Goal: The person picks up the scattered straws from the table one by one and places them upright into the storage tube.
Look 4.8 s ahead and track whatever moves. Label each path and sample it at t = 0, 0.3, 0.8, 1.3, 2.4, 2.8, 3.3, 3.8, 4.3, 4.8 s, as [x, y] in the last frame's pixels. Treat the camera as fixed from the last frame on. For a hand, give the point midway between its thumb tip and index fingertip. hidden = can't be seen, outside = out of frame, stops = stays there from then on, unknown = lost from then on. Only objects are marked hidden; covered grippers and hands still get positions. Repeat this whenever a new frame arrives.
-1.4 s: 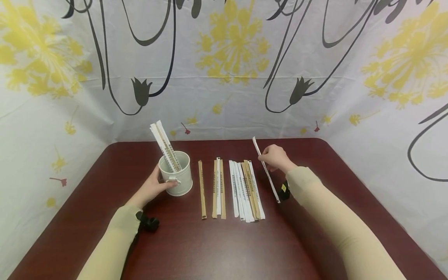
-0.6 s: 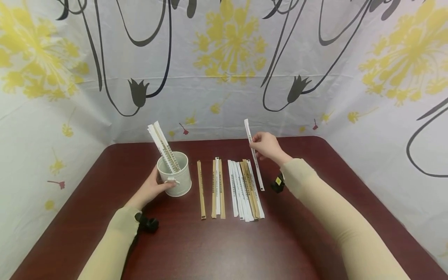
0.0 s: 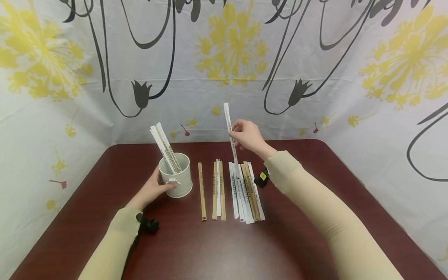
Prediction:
white paper-wrapped straw: [232, 140] [216, 131] [185, 120] [165, 134] [164, 155] stops
right hand: [234, 132] [219, 123] [189, 115] [166, 130] [168, 152] [171, 153] [225, 148] [258, 170] [259, 178] [262, 177]

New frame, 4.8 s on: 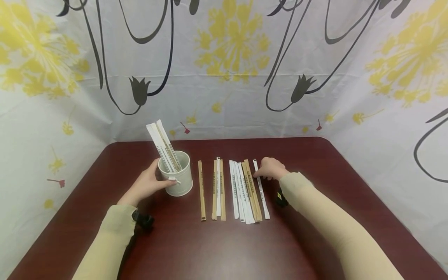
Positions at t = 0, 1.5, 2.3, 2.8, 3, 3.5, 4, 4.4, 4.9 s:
white paper-wrapped straw: [261, 189] [270, 165] [247, 144] [220, 130] [209, 125] [186, 120] [180, 121] [176, 144] [176, 150]
right hand: [263, 176] [270, 153] [249, 133] [222, 120] [212, 116] [190, 114] [184, 115] [180, 139] [180, 146]

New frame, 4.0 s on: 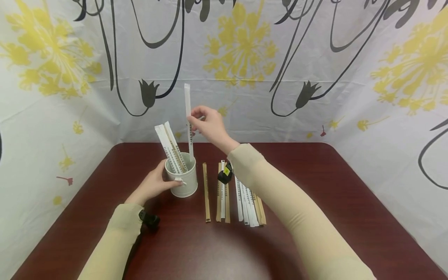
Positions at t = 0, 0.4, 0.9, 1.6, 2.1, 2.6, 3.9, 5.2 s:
white paper-wrapped straw: [189, 123] [184, 145] [183, 151] [179, 152] stops
brown paper-wrapped straw: [260, 205] [260, 205] [260, 205] [260, 205] [260, 205] [260, 205] [263, 191] [262, 162]
right hand: [192, 118] [188, 141] [188, 148] [197, 149] [249, 153] [260, 178] [264, 181] [264, 152]

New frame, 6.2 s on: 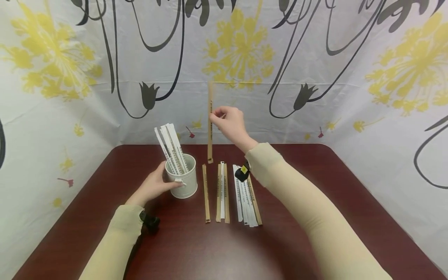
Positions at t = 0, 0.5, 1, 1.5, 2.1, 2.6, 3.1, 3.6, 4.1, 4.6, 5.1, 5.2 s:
brown paper-wrapped straw: [210, 122] [184, 123] [179, 144] [179, 155] stops
right hand: [214, 117] [190, 122] [184, 143] [184, 153] [188, 153] [229, 153] [255, 180] [255, 187] [256, 187] stops

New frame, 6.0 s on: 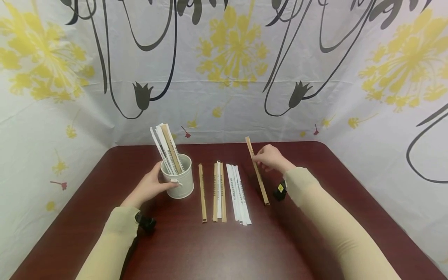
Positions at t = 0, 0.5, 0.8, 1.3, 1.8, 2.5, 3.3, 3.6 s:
brown paper-wrapped straw: [257, 171] [251, 155] [243, 147] [216, 130] [182, 125] [172, 153] [169, 154] [168, 155]
right hand: [259, 161] [254, 147] [246, 137] [219, 122] [184, 120] [175, 151] [175, 157] [180, 156]

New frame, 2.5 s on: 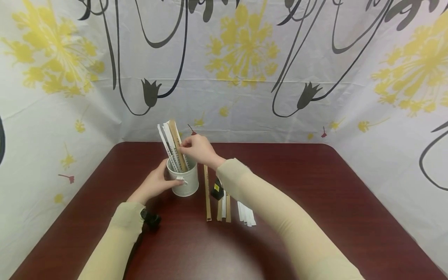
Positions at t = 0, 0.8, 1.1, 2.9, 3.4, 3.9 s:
white paper-wrapped straw: [251, 215] [251, 215] [251, 215] [251, 195] [255, 196] [258, 189]
right hand: [183, 150] [182, 155] [187, 154] [252, 184] [253, 183] [254, 179]

